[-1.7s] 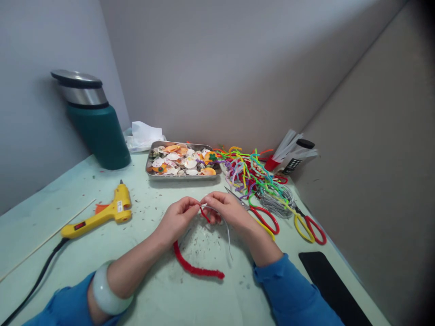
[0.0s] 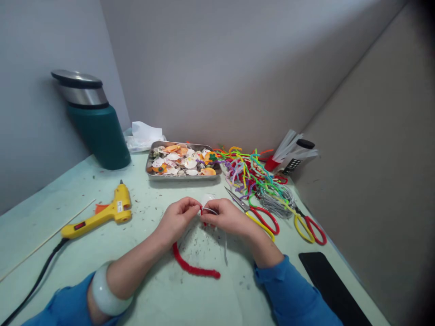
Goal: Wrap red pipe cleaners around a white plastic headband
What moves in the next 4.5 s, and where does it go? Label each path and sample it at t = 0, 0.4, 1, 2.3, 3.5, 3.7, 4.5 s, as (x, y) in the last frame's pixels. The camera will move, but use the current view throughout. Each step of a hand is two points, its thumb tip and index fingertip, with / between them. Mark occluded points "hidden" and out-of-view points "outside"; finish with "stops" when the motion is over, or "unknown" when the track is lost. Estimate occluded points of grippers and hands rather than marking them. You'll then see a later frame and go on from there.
right hand: (202, 218)/(206, 222) (204, 217)/(203, 218) (203, 212)/(205, 214) (204, 205)/(206, 209) (203, 205)/(207, 213) (203, 206)/(206, 215) (203, 206)/(205, 220)

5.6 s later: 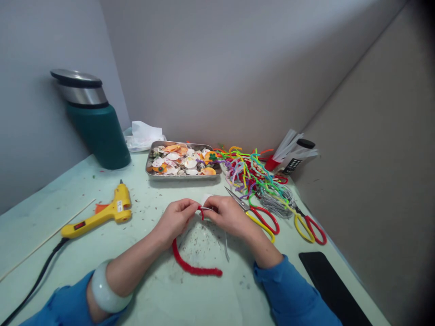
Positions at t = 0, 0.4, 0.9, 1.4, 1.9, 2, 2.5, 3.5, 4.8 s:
left hand: (203, 203)/(199, 212) (203, 204)/(200, 213) (202, 204)/(200, 212) (206, 209)/(203, 214) (206, 213)/(205, 216) (206, 213)/(205, 216) (206, 214)/(205, 216) (207, 210)/(208, 212) (203, 205)/(201, 209)
right hand: (204, 212)/(205, 214) (201, 212)/(209, 216) (200, 211)/(205, 215) (203, 206)/(204, 207) (207, 200)/(207, 206) (209, 196)/(208, 204) (206, 204)/(207, 206) (202, 206)/(206, 214) (205, 201)/(203, 215)

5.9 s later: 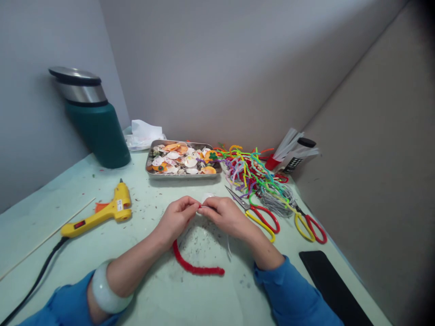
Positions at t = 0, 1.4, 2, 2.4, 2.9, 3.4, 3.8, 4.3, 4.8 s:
right hand: (200, 209)/(205, 217) (204, 209)/(205, 215) (204, 207)/(202, 209) stops

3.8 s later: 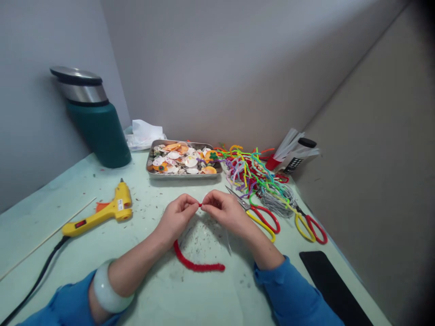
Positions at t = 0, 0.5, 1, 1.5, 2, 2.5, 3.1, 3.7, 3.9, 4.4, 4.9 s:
white headband partly wrapped in red pipe cleaner: (200, 206) (199, 206) (199, 206) (200, 206) (201, 205) (199, 201) (205, 188) (210, 184) (211, 183) (206, 196) (215, 181)
left hand: (201, 204)/(197, 206) (202, 203)/(196, 206) (202, 204)/(197, 206) (202, 204)/(197, 208) (202, 201)/(198, 207) (201, 200)/(201, 204) (192, 196)/(195, 200) (190, 198)/(197, 192) (195, 203)/(198, 195) (199, 199)/(199, 208) (198, 196)/(206, 199)
right hand: (204, 207)/(204, 207) (204, 206)/(203, 208) (203, 207)/(202, 208) (201, 207)/(202, 210) (204, 199)/(209, 209) (204, 200)/(204, 208) (217, 186)/(215, 195) (224, 184)/(228, 193) (225, 183)/(230, 193) (215, 191)/(218, 199) (231, 182)/(227, 185)

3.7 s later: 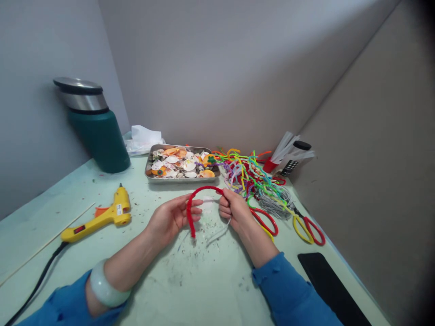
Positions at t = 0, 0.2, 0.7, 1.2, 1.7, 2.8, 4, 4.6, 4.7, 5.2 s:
white headband partly wrapped in red pipe cleaner: (207, 187) (209, 186) (204, 199) (212, 185) (236, 210) (204, 183) (203, 208) (207, 216) (206, 219) (205, 222)
left hand: (188, 201)/(195, 196) (193, 206)/(196, 199) (197, 203)/(197, 212) (195, 199)/(204, 203) (211, 226)/(221, 225) (189, 196)/(194, 195) (201, 209)/(203, 208) (204, 215)/(209, 215) (205, 216)/(208, 219) (203, 218)/(205, 225)
right hand: (221, 187)/(226, 197) (223, 186)/(228, 196) (212, 194)/(216, 202) (228, 185)/(224, 188) (247, 178)/(231, 186) (220, 190)/(215, 192) (205, 205)/(205, 212) (210, 199)/(211, 204) (217, 194)/(218, 199) (260, 179)/(257, 179)

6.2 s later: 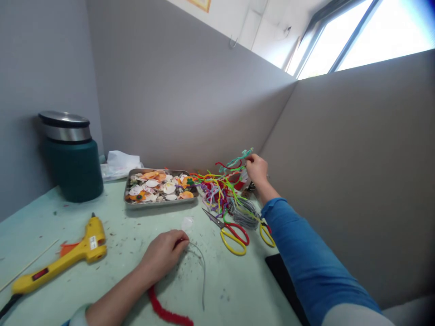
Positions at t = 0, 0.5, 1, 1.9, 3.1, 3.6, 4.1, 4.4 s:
white headband partly wrapped in red pipe cleaner: (188, 243) (190, 246) (189, 250) (188, 252) (177, 250) stops
kinked red pipe cleaner: (234, 168) (238, 169) (227, 188) (224, 176) (173, 224) (175, 224) (178, 224) (179, 220)
mint green pipe cleaner: (239, 159) (229, 161) (208, 177) (230, 179) (201, 281) (201, 280) (227, 177) hidden
short bright green pipe cleaner: hidden hidden hidden (224, 199) (211, 244) (210, 250) (219, 223) (219, 223)
left hand: (186, 241)/(187, 248) (187, 244)/(190, 249) (190, 247)/(191, 253) (187, 246)/(191, 248) (178, 220)/(174, 225) (179, 221)/(174, 226) (181, 221)/(177, 226) (179, 219)/(176, 222)
right hand: (248, 162)/(243, 159) (251, 157)/(250, 154) (231, 188)/(228, 185) (231, 182)/(232, 182) (206, 226)/(202, 227) (204, 238)/(201, 234) (226, 183)/(227, 180) (183, 217)/(183, 226)

